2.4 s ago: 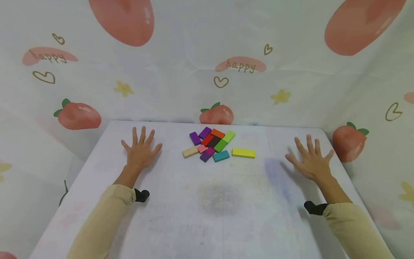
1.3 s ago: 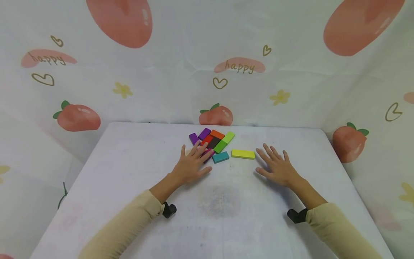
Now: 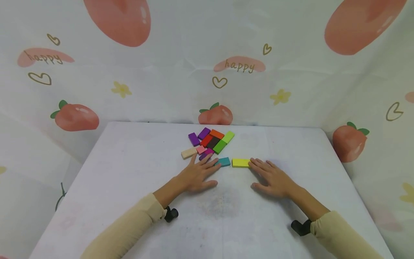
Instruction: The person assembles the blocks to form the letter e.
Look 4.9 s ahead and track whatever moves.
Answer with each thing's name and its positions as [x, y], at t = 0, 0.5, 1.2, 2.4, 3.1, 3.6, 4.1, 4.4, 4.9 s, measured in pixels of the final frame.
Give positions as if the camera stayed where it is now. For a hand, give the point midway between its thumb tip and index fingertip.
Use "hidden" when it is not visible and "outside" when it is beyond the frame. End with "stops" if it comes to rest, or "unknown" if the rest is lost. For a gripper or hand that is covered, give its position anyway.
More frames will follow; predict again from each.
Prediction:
teal block: [223, 162] [223, 170] hidden hidden hidden hidden [227, 182] stops
long yellow block: [244, 163] [246, 173] [248, 182] stops
left hand: [218, 175] [217, 183] unknown
right hand: [250, 176] [253, 187] [255, 197] stops

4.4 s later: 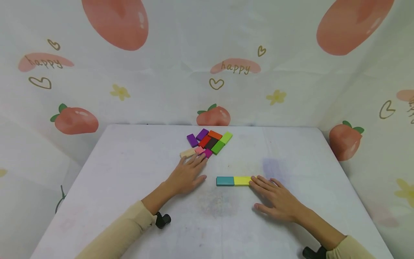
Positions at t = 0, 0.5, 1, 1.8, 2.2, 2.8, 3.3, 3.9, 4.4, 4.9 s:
small dark purple block: [202, 160] [202, 162] [204, 171] [211, 183] [213, 181] stops
left hand: [205, 170] [199, 172] [200, 181] [208, 195] stops

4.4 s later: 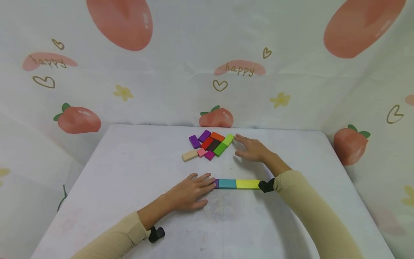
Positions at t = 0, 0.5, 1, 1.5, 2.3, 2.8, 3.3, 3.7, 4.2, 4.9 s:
lime green block: [228, 140] [228, 140] [234, 142] [240, 147] [250, 156] [255, 162] [258, 166] [259, 169] stops
right hand: [234, 145] [231, 146] [238, 147] [245, 153] [256, 163] [262, 168] [263, 173] [263, 177] [263, 179] [263, 181]

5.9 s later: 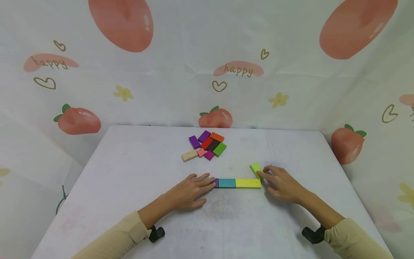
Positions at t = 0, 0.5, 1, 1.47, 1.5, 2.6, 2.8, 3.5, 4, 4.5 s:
green block: [220, 149] [220, 149] [220, 149] [220, 149] [220, 149] [220, 149] [220, 149] [221, 149] [229, 155] [230, 155]
right hand: [263, 181] [263, 182] [264, 194] stops

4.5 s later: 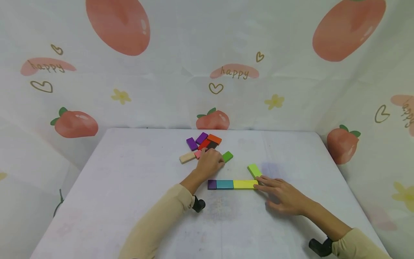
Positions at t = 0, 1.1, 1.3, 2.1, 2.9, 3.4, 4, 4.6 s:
green block: [227, 157] [233, 159] [235, 160] [241, 160] stops
left hand: [223, 164] [227, 159] [229, 158] [236, 157] stops

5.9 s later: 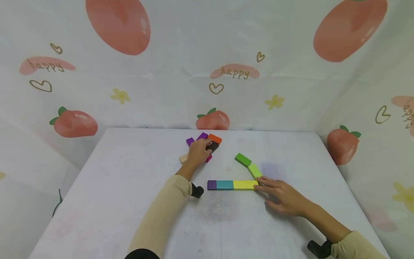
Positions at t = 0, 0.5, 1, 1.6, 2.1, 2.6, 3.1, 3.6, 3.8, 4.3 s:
dark brown block: [213, 147] [218, 150] [223, 154] [226, 155] stops
left hand: [210, 145] [215, 147] [220, 151] [223, 153] [224, 153] [225, 153] [223, 151] [216, 155] [220, 155] [221, 154]

